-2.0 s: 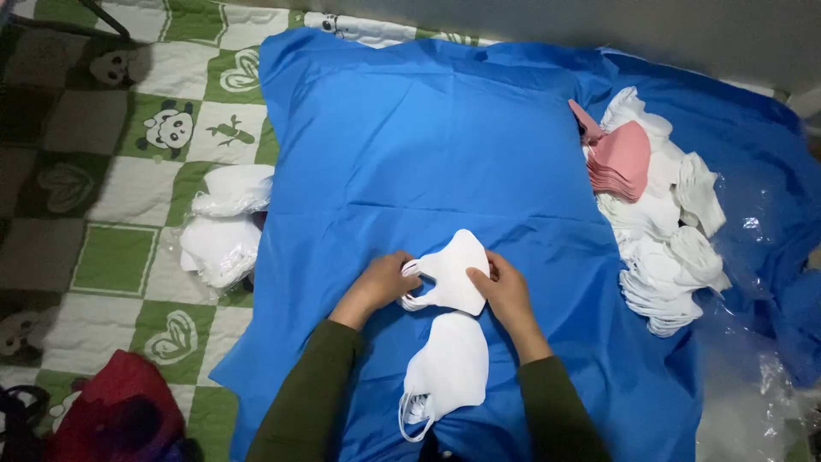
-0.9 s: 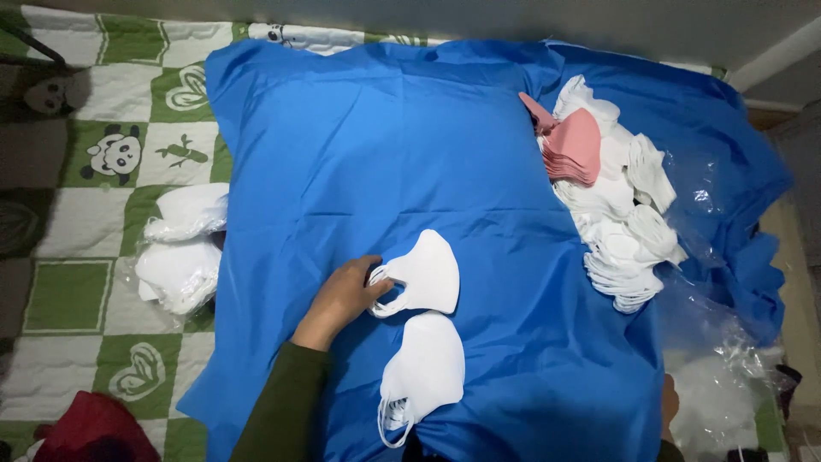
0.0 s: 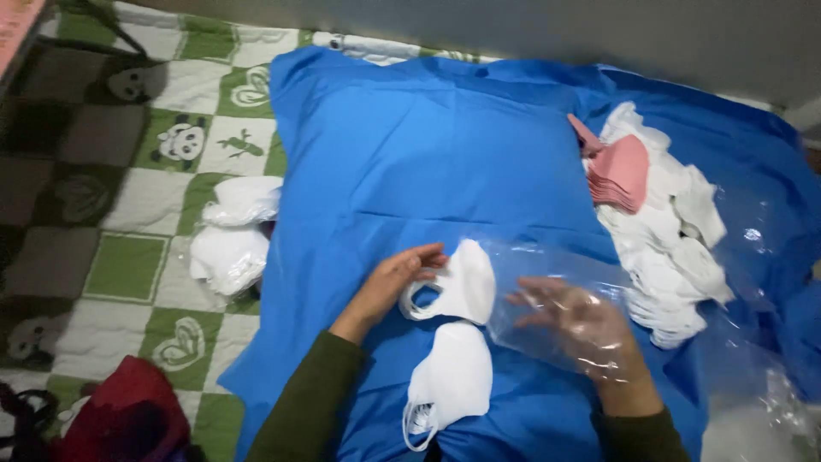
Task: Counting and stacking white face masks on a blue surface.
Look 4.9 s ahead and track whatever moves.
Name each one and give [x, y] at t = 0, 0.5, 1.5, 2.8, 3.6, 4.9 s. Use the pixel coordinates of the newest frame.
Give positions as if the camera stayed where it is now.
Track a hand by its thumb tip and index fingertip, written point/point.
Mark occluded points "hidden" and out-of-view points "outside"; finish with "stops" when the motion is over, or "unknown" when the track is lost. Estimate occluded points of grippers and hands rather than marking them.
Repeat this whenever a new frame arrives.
stack of white face masks: [462, 284] [462, 284] [462, 284] [450, 293] [454, 285] [457, 248]
clear plastic bag: [559, 305] [490, 301] [387, 183] [436, 214] [441, 215] [430, 211]
left hand: [417, 257]/[438, 247] [418, 266]/[427, 237] [366, 228]/[362, 226] [434, 249]/[431, 246] [437, 276]/[426, 251] [421, 275]/[412, 258]
right hand: [573, 334]/[564, 327] [532, 329]/[512, 327] [507, 271]/[517, 254] [461, 285]/[465, 258] [469, 272]/[484, 255] [483, 254]/[441, 234]

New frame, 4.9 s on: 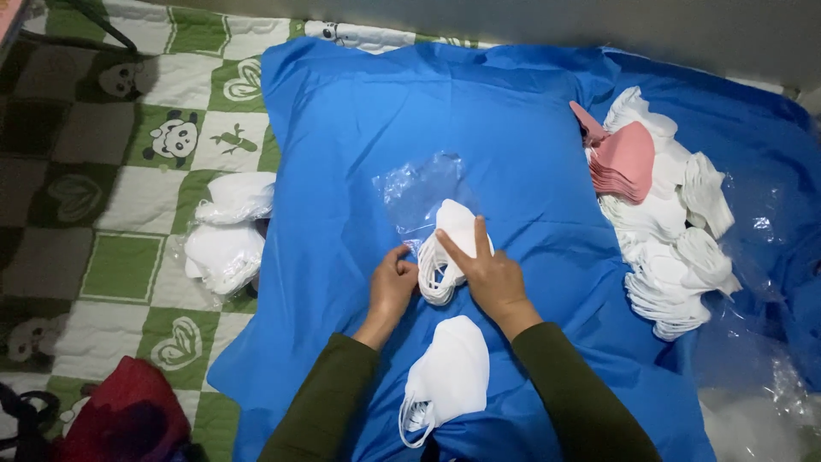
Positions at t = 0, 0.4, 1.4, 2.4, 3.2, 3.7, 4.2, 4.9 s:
stack of white face masks: [452, 244] [455, 242] [461, 238] [453, 238] [442, 231] stops
clear plastic bag: [426, 205] [441, 205] [455, 214] [440, 223] [437, 227] [444, 230] stops
left hand: [418, 271]/[408, 253] [420, 266]/[423, 257] [436, 278]/[438, 271] [453, 300]/[449, 304] [438, 288]/[441, 297] [447, 306]/[447, 313] [412, 279]/[379, 266] [416, 276]/[411, 279]
right hand: [480, 248]/[436, 229] [484, 252]/[443, 230] [467, 251]/[459, 214] [470, 256]/[470, 216] [452, 255]/[443, 231] [440, 244]/[442, 238] [474, 302]/[467, 296] [470, 281]/[461, 275]

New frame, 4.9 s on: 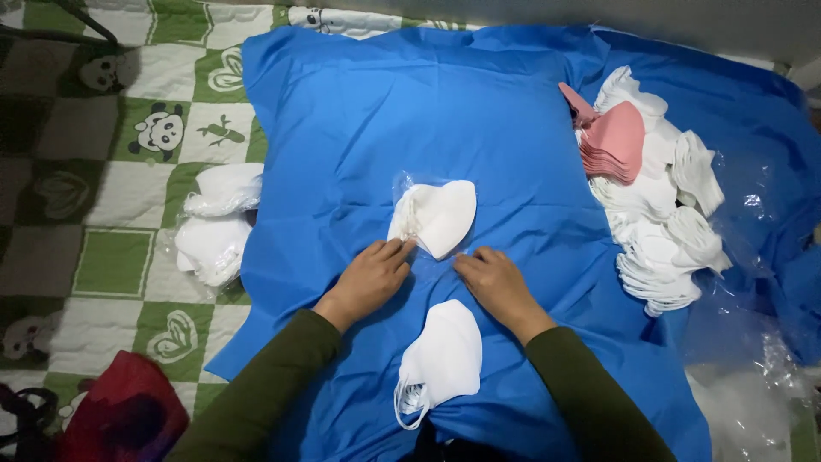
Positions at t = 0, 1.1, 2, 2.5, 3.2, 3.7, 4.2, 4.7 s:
stack of white face masks: [435, 217] [431, 217] [460, 237] [464, 241] [190, 174] [187, 225] stops
clear plastic bag: [434, 219] [428, 220] [457, 239] [460, 242] [196, 176] [193, 225] stops
left hand: [405, 265]/[400, 268] [399, 232]/[390, 234] [448, 271]/[429, 227] [433, 263]/[438, 237] [198, 206]/[186, 207] [254, 214]/[188, 214] [431, 322]/[427, 316] [437, 319]/[428, 310]
right hand: [461, 269]/[452, 263] [457, 248]/[460, 243] [462, 272]/[478, 240] [484, 276]/[481, 258] [478, 266]/[468, 254] [471, 292]/[463, 289] [461, 317]/[452, 317] [451, 319]/[455, 334]

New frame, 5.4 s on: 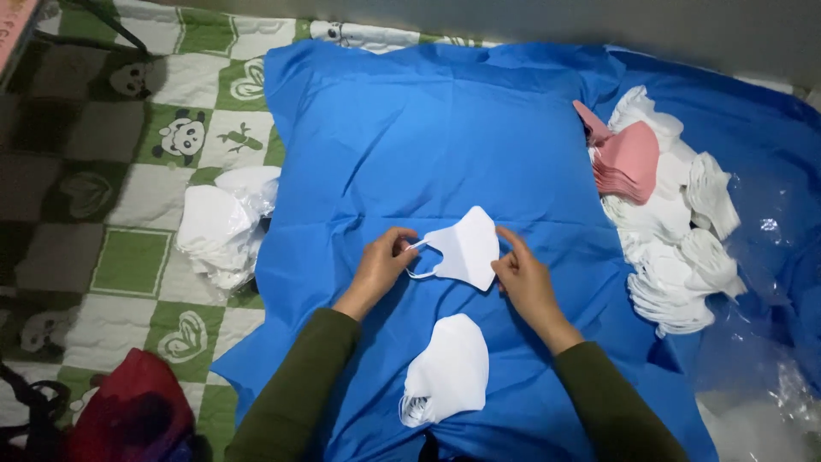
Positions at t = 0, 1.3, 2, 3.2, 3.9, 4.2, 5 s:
white face mask: [452, 367] [452, 367] [452, 369] [451, 367] [451, 367] [467, 277] [467, 253]
left hand: [416, 257]/[415, 237] [446, 353]/[449, 329] [447, 334]/[448, 325] [443, 330]/[444, 322] [443, 329]/[440, 323] [441, 290]/[434, 250] [415, 255]/[414, 241]
right hand: [497, 263]/[501, 231] [488, 304]/[476, 288] [472, 328]/[462, 324] [466, 339]/[463, 333] [465, 346]/[465, 338] [496, 302]/[494, 276] [491, 273]/[493, 243]

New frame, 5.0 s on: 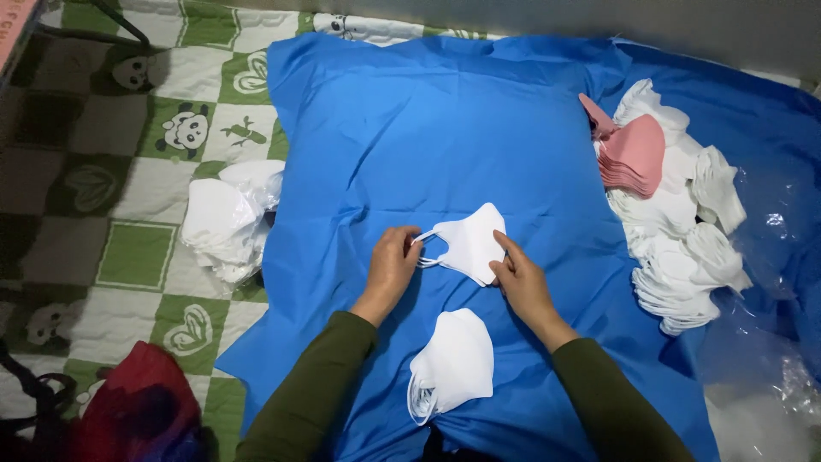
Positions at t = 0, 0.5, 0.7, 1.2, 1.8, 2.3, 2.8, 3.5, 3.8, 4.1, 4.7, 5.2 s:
white face mask: [457, 359] [457, 359] [457, 359] [457, 359] [459, 320] [482, 240] stops
white face mask: hidden hidden hidden hidden [461, 357] [461, 357] [461, 357] [461, 357] [461, 357] [461, 357] [461, 357] [463, 339]
left hand: [419, 246]/[417, 232] [418, 250]/[417, 231] [432, 256]/[431, 238] [445, 330]/[452, 309] [446, 281]/[449, 278] [425, 245]/[422, 234] [424, 247]/[429, 242] [427, 251]/[431, 235] [437, 252]/[434, 245] [435, 252]/[431, 246] [447, 328]/[455, 310] [449, 305]/[448, 297]
right hand: [495, 264]/[497, 234] [491, 266]/[494, 239] [496, 263]/[500, 236] [487, 295]/[476, 272] [477, 321]/[469, 305] [513, 260]/[531, 218] [498, 256]/[498, 231] [496, 261]/[498, 238] [493, 262]/[498, 238] [495, 260]/[500, 236] [494, 305]/[480, 285] [470, 325]/[463, 309]

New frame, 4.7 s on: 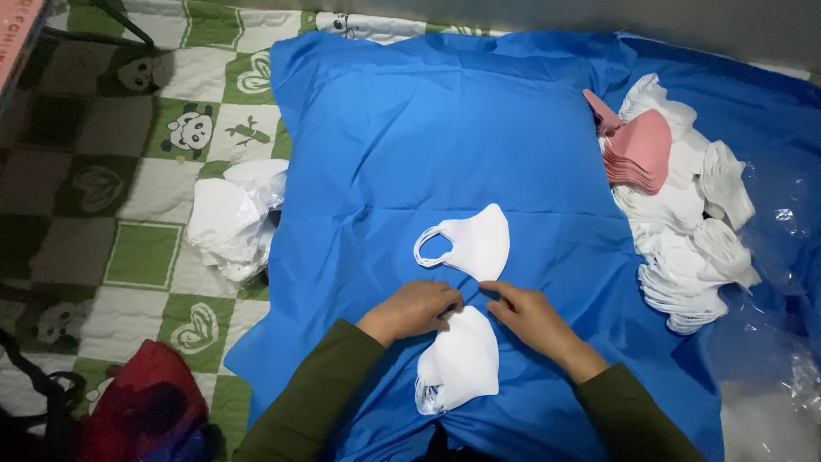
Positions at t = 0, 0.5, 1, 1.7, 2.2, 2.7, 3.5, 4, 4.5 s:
white face mask: [462, 355] [461, 340] [477, 255] [472, 242] stops
white face mask: hidden hidden [459, 352] [459, 352] [459, 352] [459, 352] [459, 352] [457, 317] [463, 351]
left hand: [446, 327]/[454, 310] [448, 305]/[447, 297] [434, 260]/[433, 240] [423, 243]/[425, 233] [427, 253]/[426, 242] [455, 296]/[454, 290] [447, 328]/[446, 315] [444, 286]/[443, 277] [448, 310]/[451, 306]
right hand: [493, 304]/[479, 284] [469, 325]/[463, 308] [509, 274]/[513, 238] [499, 255]/[496, 231] [495, 261]/[493, 238] [496, 254]/[497, 232] [485, 277]/[473, 258] [471, 306]/[465, 299] [478, 330]/[465, 308]

